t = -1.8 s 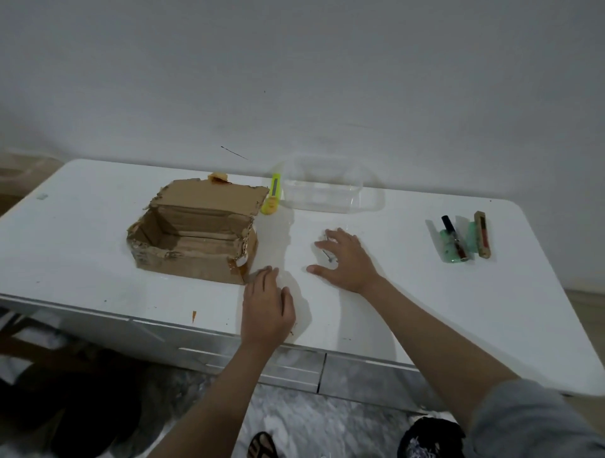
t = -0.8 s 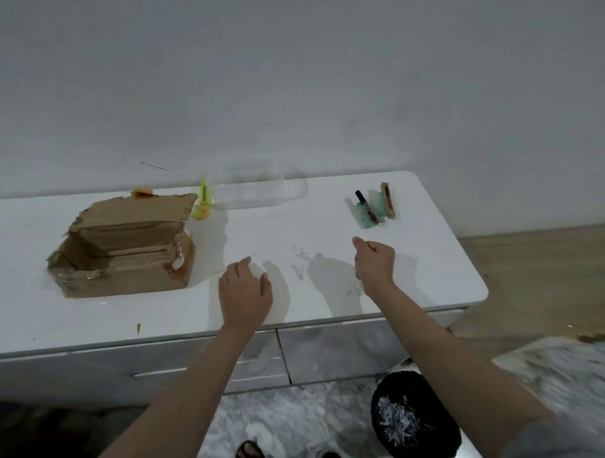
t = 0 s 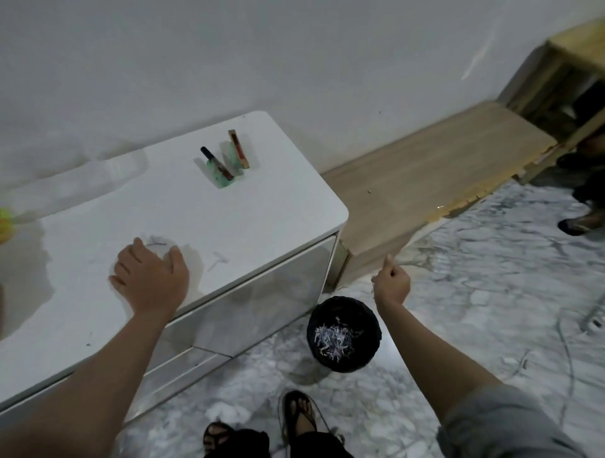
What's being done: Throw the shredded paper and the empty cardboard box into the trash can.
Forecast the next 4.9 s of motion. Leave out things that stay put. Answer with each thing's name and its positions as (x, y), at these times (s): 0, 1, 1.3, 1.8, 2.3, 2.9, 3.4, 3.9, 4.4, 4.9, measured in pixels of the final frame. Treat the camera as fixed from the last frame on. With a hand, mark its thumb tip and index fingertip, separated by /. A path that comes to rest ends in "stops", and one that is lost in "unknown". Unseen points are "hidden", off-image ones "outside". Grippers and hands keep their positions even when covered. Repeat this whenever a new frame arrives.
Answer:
handful of shredded paper: (316, 284) (333, 342) stops
small bunch of paper shreds: (156, 245) (156, 245) (156, 245) (156, 245) (142, 248) (325, 254) (355, 312) hidden hidden hidden
left hand: (172, 253)/(135, 246) (167, 248)/(136, 246) (105, 282)/(86, 272) (88, 290)/(77, 278) (85, 290)/(75, 279) (95, 296)/(72, 285) (91, 298)/(71, 286) (92, 296)/(72, 285) (75, 293)/(61, 280) outside
right hand: (390, 254)/(382, 280) (333, 254)/(333, 251) (196, 261)/(220, 226) (101, 257)/(116, 233) (110, 239)/(141, 253) (305, 238)/(319, 268) (376, 278)/(374, 283) (368, 270)/(365, 291) (188, 265)/(188, 261) outside

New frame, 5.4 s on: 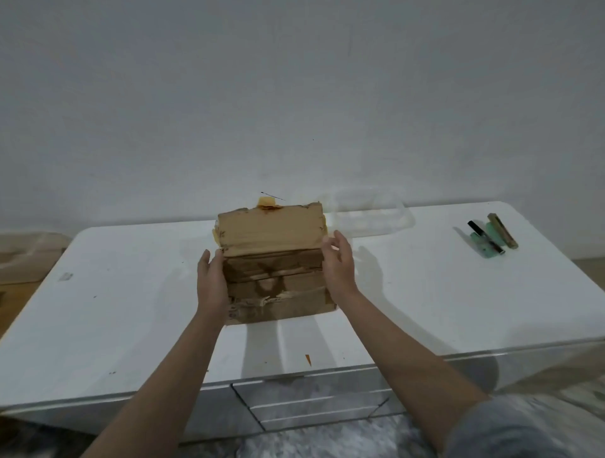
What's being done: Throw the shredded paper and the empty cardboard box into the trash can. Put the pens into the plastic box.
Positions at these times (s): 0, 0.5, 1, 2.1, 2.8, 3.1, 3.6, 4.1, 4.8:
brown cardboard box: (276, 272) (278, 284) (272, 283) (476, 292) outside outside outside outside hidden
left hand: (219, 245)/(217, 250) (219, 254)/(232, 265) (236, 279)/(224, 267) (441, 266)/(423, 255) outside outside (599, 443)/(570, 426) outside (495, 244)/(492, 240)
right hand: (323, 235)/(329, 231) (353, 236)/(319, 250) (319, 274)/(326, 248) (545, 296)/(550, 278) outside outside outside outside (545, 254)/(539, 246)

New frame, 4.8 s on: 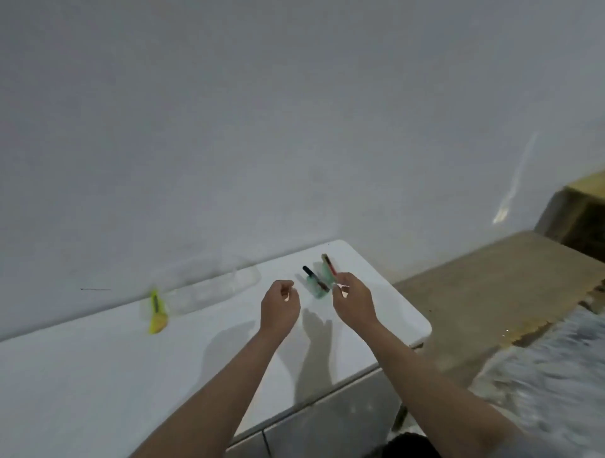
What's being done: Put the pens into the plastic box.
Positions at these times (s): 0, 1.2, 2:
bunch of pens with green packaging: (321, 276) (279, 257) (192, 278)
left hand: (291, 290)/(293, 286) (190, 280)/(166, 278) (188, 278)/(164, 271)
right hand: (337, 287)/(335, 280) (272, 267)/(273, 244) (192, 275)/(189, 268)

